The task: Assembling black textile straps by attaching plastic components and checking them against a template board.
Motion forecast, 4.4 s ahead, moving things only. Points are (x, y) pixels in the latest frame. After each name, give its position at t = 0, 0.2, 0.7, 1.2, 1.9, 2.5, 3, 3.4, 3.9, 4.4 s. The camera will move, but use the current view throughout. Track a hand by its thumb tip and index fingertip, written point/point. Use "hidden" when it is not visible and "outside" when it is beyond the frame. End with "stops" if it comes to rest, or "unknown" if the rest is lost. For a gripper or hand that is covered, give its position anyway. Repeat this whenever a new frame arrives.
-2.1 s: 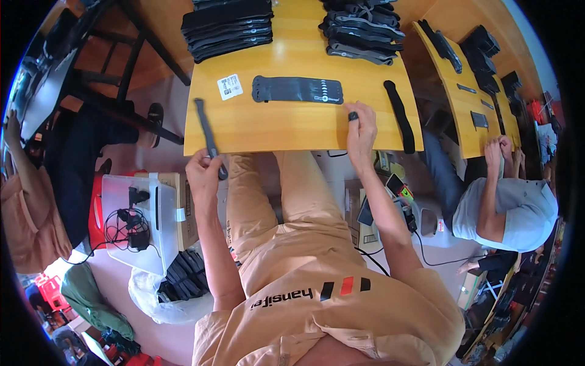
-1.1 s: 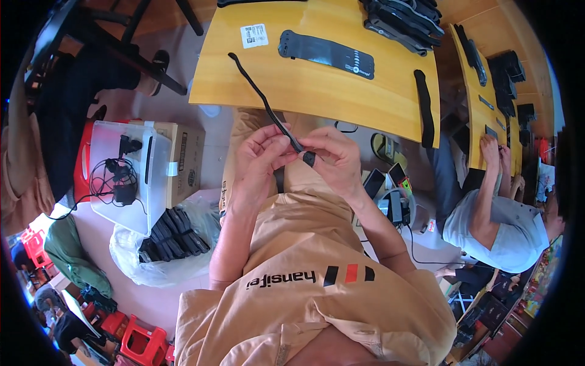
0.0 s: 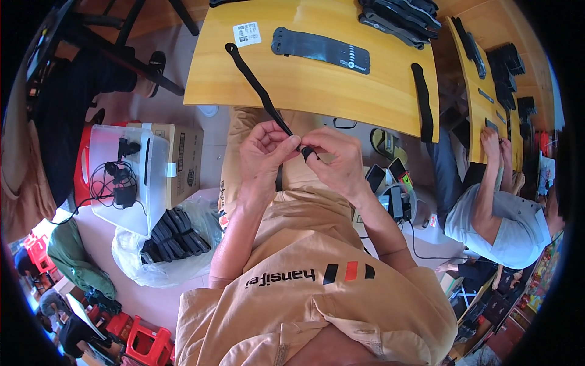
gray-black logo strap (thin stack): (262, 94) (261, 94) (260, 95) (260, 96) (252, 100) (249, 102) (251, 102) (248, 103) (253, 97) (245, 95)
left hand: (296, 136)/(286, 126) (295, 136)/(286, 125) (293, 135)/(284, 123) (289, 134)/(282, 123) (284, 134)/(284, 143) (279, 140)/(283, 142) (278, 142)/(282, 145) (276, 139)/(280, 144) (279, 134)/(278, 145) (275, 136)/(272, 145)
right hand: (311, 150)/(305, 141) (309, 151)/(305, 139) (303, 149)/(301, 138) (302, 148)/(301, 139) (295, 141)/(292, 132) (292, 143)/(289, 133) (290, 149)/(286, 136) (290, 146)/(289, 133) (287, 142)/(287, 132) (285, 141)/(285, 131)

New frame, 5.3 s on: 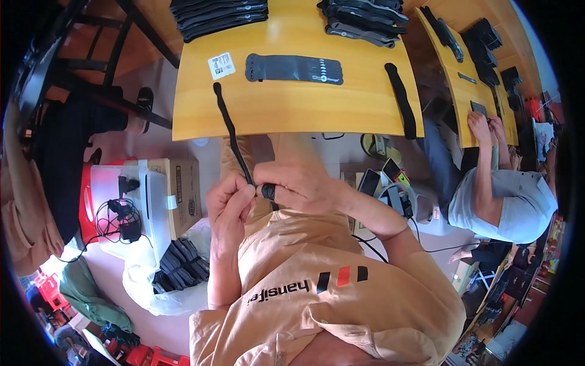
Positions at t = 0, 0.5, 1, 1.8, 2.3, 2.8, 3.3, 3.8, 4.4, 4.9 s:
gray-black logo strap (thin stack): (233, 139) (245, 138) (236, 146) (251, 150) (243, 156) (252, 162) (195, 214) (146, 126) (201, 101) (201, 94)
gray-black logo strap: hidden hidden hidden hidden hidden hidden (316, 161) (337, 180) (334, 185) (313, 172)
left hand: (249, 183)/(246, 198) (249, 199)/(247, 210) (254, 175)/(253, 192) (253, 199)/(251, 213) (257, 180)/(259, 200) (256, 187)/(260, 211) (134, 231)/(136, 248) (123, 175)/(139, 194) (196, 133)/(215, 149) (309, 183)/(309, 178)
right hand: (272, 193)/(265, 186) (273, 212)/(272, 205) (272, 182)/(278, 176) (273, 203)/(281, 215) (273, 176)/(286, 191) (264, 202)/(269, 201) (383, 125)/(377, 143) (363, 175)/(353, 180) (365, 174)/(348, 172) (346, 167)/(326, 158)

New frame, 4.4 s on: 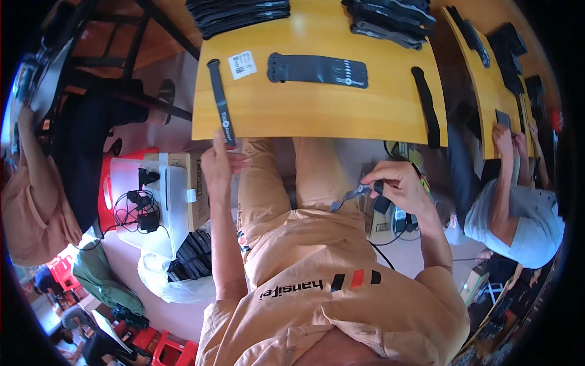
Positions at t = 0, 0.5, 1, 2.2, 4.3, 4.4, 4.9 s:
gray-black logo strap: (353, 193) (330, 182) (319, 123) (316, 96) stops
left hand: (216, 133)/(235, 149) (327, 192)/(327, 186) (275, 123)/(274, 122) (270, 88)/(267, 88) (268, 82)/(266, 85) stops
right hand: (384, 184)/(367, 181) (365, 177)/(346, 169) (377, 126)/(374, 121) (370, 99)/(372, 90) stops

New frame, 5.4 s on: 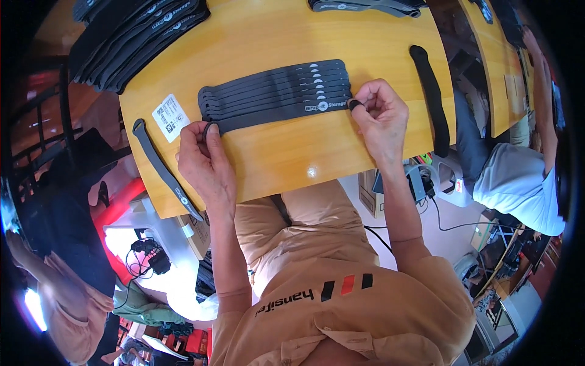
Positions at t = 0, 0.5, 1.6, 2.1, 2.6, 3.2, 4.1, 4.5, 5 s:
gray-black logo strap (thin stack): (163, 171) (163, 171) (163, 171) (163, 171) (163, 171) (163, 171) (201, 163) (218, 189) (211, 199)
left hand: (212, 126)/(209, 128) (211, 124)/(208, 128) (214, 116)/(206, 116) (201, 117)/(192, 112) (284, 119)/(247, 79) (260, 105)/(201, 83) (222, 209)/(235, 209) (240, 232)/(253, 231) (237, 231)/(250, 226)
right hand: (353, 103)/(358, 99) (353, 103)/(357, 98) (349, 93)/(354, 89) (353, 90)/(355, 86) (314, 108)/(320, 66) (312, 107)/(319, 63) (292, 204)/(272, 199) (271, 229)/(247, 229) (273, 230)/(255, 233)

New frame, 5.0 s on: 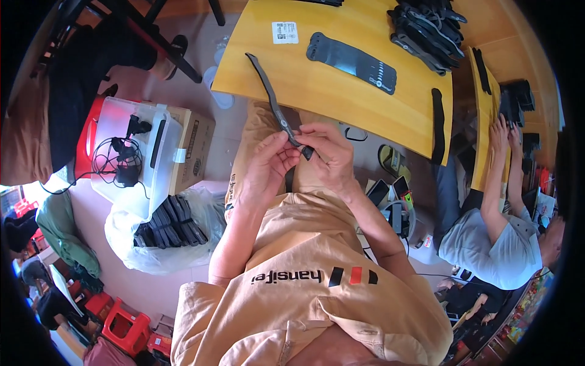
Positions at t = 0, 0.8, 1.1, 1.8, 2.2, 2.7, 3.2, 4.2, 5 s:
gray-black logo strap (thin stack): (272, 99) (263, 96) (265, 93) (251, 113) (252, 113) (253, 112) (257, 115) (271, 90) (269, 97)
left hand: (280, 133)/(292, 135) (296, 139)/(293, 138) (297, 139)/(295, 136) (296, 142)/(300, 144) (293, 141)/(298, 144) (295, 142)/(298, 146) (290, 144)/(293, 149) (295, 137)/(286, 148) (285, 137)/(279, 155)
right hand: (309, 150)/(300, 137) (308, 155)/(308, 143) (309, 153)/(307, 142) (306, 147)/(306, 137) (305, 148)/(304, 137) (306, 148)/(304, 136) (301, 156)/(301, 140) (300, 144)/(298, 140) (296, 148)/(295, 140)

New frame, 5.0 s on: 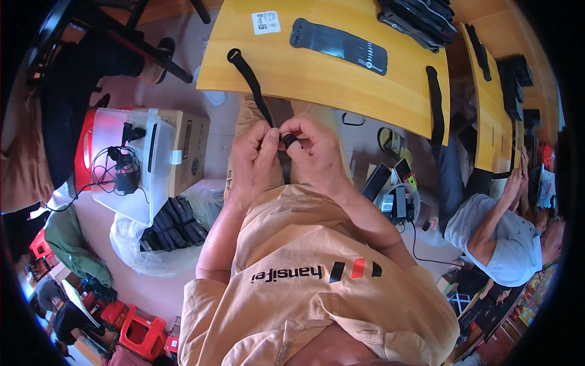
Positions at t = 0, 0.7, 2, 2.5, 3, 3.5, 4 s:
gray-black logo strap (thin stack): (255, 89) (263, 106) (275, 148) (224, 148) (135, 186) (133, 190) (146, 178)
gray-black logo strap: hidden hidden hidden (318, 130) (303, 164) (233, 22) (239, 29)
left hand: (275, 129)/(271, 148) (264, 151)/(256, 177) (281, 156)/(282, 179) (170, 152)/(171, 175) (94, 191)/(104, 208) (101, 200)/(113, 218) (110, 197)/(121, 213)
right hand: (288, 139)/(285, 130) (284, 168)/(280, 164) (289, 163)/(294, 175) (380, 115)/(363, 124) (356, 154)/(352, 157) (284, 14)/(270, 3) (267, 68)/(257, 54)

